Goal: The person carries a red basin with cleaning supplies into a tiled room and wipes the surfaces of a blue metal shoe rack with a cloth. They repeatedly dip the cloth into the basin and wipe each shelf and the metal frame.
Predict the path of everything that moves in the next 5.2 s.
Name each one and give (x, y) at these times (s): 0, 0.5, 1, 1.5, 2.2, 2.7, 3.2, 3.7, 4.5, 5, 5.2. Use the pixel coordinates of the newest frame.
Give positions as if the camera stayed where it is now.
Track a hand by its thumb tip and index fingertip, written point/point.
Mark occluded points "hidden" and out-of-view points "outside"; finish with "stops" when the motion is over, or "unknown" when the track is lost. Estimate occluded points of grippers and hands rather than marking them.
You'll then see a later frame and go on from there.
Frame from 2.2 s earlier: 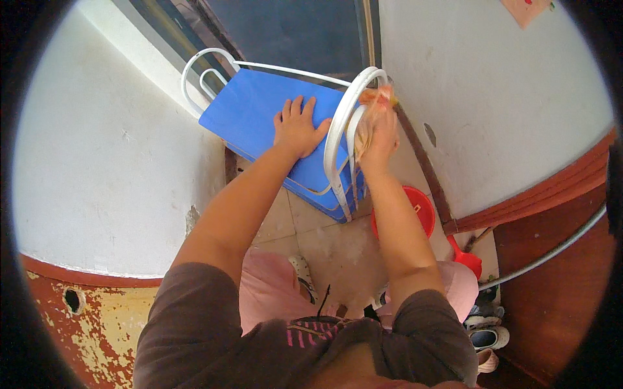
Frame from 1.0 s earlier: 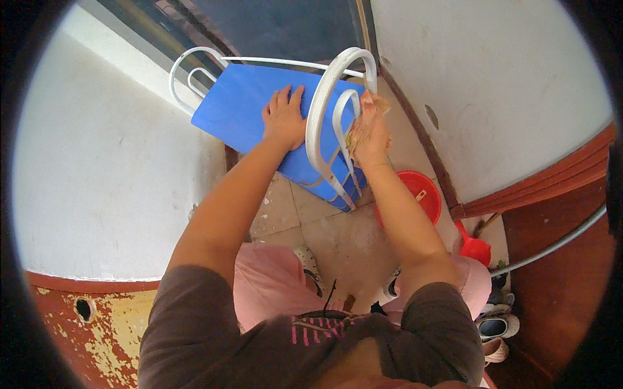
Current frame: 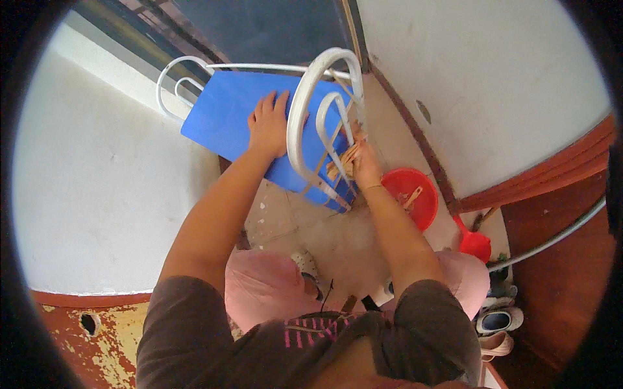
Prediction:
blue shoe rack with white metal frame: (273, 128) (266, 131) (269, 129) (267, 131) (262, 135) (269, 126) (265, 125) (266, 142) stops
orange patterned cloth: (348, 156) (361, 124) (365, 114) (362, 124) (357, 141) (376, 116) (410, 60) (405, 233) (394, 235) (420, 218) (411, 225)
thin beige edging strip: hidden (310, 82) (310, 82) (310, 82) (310, 82) (306, 75) outside (404, 187) (398, 251) (374, 278) (365, 284)
left hand: (304, 118)/(283, 95) (299, 118)/(277, 96) (303, 119)/(282, 95) (302, 119)/(281, 95) (299, 119)/(279, 96) (303, 116)/(283, 93) (309, 114)/(287, 93) (310, 160)/(315, 146) (385, 231)/(383, 218) (384, 239)/(379, 237) (370, 235)/(367, 231)
right hand: (360, 153)/(361, 144) (353, 116)/(353, 110) (354, 113)/(355, 101) (352, 113)/(356, 108) (349, 137)/(354, 130) (374, 100)/(370, 98) (422, 26)/(414, 26) (423, 198)/(408, 197) (404, 207)/(383, 201) (430, 177)/(421, 180) (425, 181)/(413, 185)

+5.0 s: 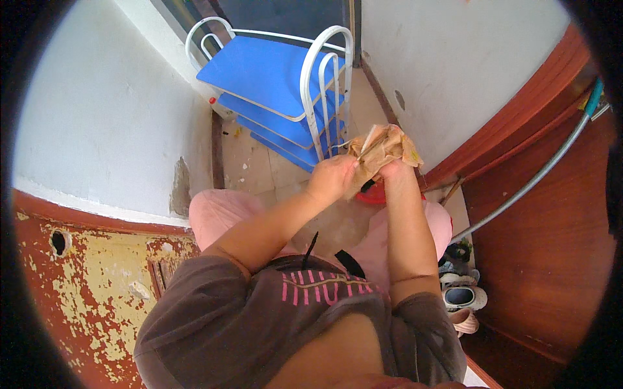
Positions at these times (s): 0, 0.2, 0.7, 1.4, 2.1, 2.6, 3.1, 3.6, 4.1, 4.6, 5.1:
orange patterned cloth: (382, 154) (374, 155) (363, 152) (367, 153) (356, 160) (378, 150) (389, 151) (402, 151) (386, 154) (387, 145) (385, 145)
thin beige edging strip: (346, 146) (340, 142) (339, 141) (345, 137) (347, 98) (359, 109) (372, 123) (335, 107) (293, 21) (324, 24) (342, 46)
left hand: (352, 165)/(348, 166) (341, 161)/(339, 160) (342, 154)/(343, 154) (332, 140)/(335, 141) (326, 94)/(332, 101) (348, 134)/(349, 132) (352, 163)/(354, 158) (287, 101)/(297, 107) (270, 15)/(278, 20) (310, 21)/(315, 28) (328, 45)/(328, 48)
right hand: (391, 126)/(383, 127) (385, 122)/(376, 124) (360, 138)/(358, 124) (344, 146)/(356, 128) (341, 143)/(347, 137) (382, 122)/(384, 114) (408, 120)/(393, 125) (423, 124)/(413, 132) (411, 122)/(401, 125) (405, 121)/(396, 122) (402, 121)/(389, 122)

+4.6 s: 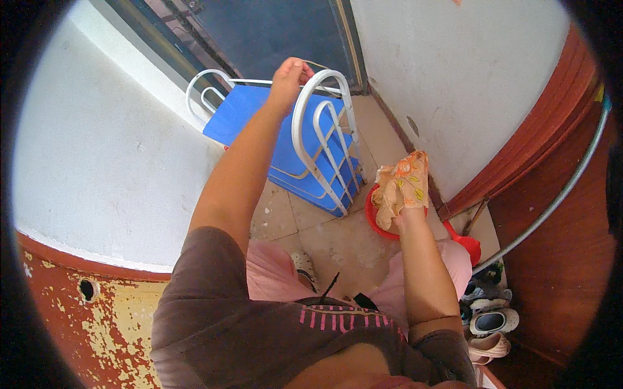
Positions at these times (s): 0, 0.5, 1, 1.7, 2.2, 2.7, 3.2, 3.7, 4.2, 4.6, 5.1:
orange patterned cloth: (401, 188) (400, 188) (396, 188) (390, 195) (392, 216) (388, 214) (383, 208) (390, 211) (386, 210) (386, 202) (394, 202)
thin beige edging strip: (313, 65) (338, 88) hidden hidden hidden hidden hidden hidden hidden hidden (324, 87)
left hand: (302, 62)/(309, 68) (326, 85)/(327, 87) (330, 98)/(335, 81) (346, 210)/(356, 206) (373, 213)/(377, 214) (381, 230)/(381, 216) (380, 199)/(388, 202) (382, 202)/(387, 201) (380, 200)/(389, 203) (381, 193)/(393, 197) (402, 216)/(402, 213)
right hand: (418, 158)/(409, 160) (415, 159)/(402, 161) (407, 160)/(401, 163) (409, 174)/(390, 172) (395, 211)/(401, 204) (387, 215)/(390, 204) (380, 202)/(381, 203) (394, 198)/(400, 198) (390, 202)/(391, 202) (393, 192)/(395, 196) (387, 190)/(387, 191)

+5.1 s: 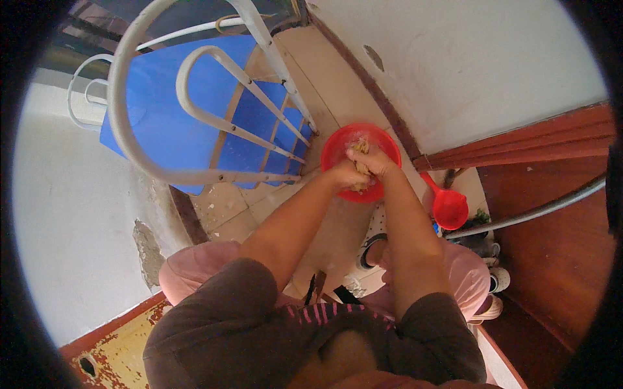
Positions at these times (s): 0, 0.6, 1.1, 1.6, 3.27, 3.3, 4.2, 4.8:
blue shoe rack with white metal frame: (200, 112) (200, 112) (200, 112) (200, 112) (168, 109) (168, 110) (215, 106) (238, 103)
orange patterned cloth: (361, 161) (368, 142) (370, 143) (341, 187) (200, 88) (201, 80) (135, 100) (141, 150)
left hand: (373, 180)/(373, 175) (372, 149)/(374, 148) (367, 154)/(370, 158) (329, 179)/(331, 170) (249, 101)/(250, 74) (250, 91)/(251, 66) (152, 82)/(149, 72) (161, 132)/(146, 119)
right hand: (350, 149)/(350, 147) (362, 129)/(362, 132) (371, 131)/(369, 136) (360, 148)/(350, 153) (247, 132)/(255, 85) (248, 133)/(258, 85) (333, 78)/(335, 31) (360, 53)/(358, 25)

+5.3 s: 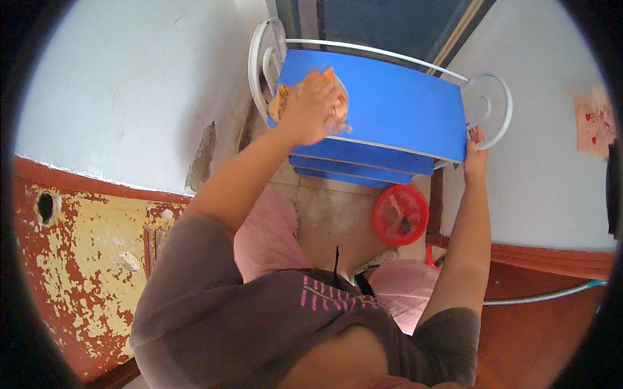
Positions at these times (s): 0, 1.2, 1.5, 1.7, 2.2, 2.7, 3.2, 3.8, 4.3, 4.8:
orange patterned cloth: (307, 100) (291, 116) (329, 149) (355, 172) (429, 161) (377, 153) (365, 152) (366, 158) stops
left hand: (340, 113)/(336, 89) (320, 122)/(322, 106) (355, 155)/(359, 133) (379, 192)/(387, 163) (384, 123)/(391, 101) unknown

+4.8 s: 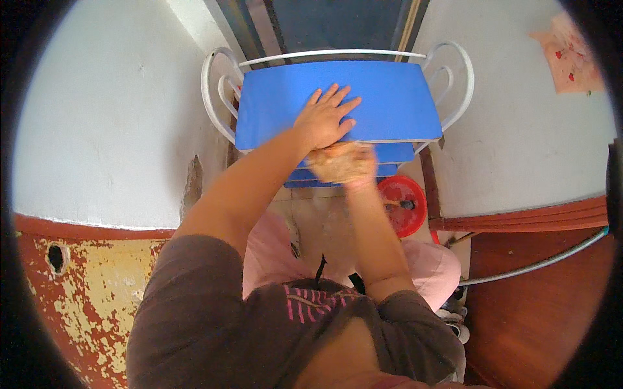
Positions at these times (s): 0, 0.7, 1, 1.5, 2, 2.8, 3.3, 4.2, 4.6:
blue shoe rack with white metal frame: (333, 111) (335, 108) (336, 107) (331, 109) (324, 109) (321, 109) (310, 105) stops
orange patterned cloth: (339, 162) (417, 149) (408, 156) (391, 171) (371, 187) (352, 143) (324, 110) (293, 106) (391, 93)
right hand: (361, 137)/(341, 124) (438, 131)/(422, 114) (414, 108)/(401, 95) (301, 124)/(284, 119) (392, 159)/(368, 152) (338, 133)/(339, 129) (310, 117)/(314, 107) (282, 108)/(284, 103) (373, 90)/(383, 85)

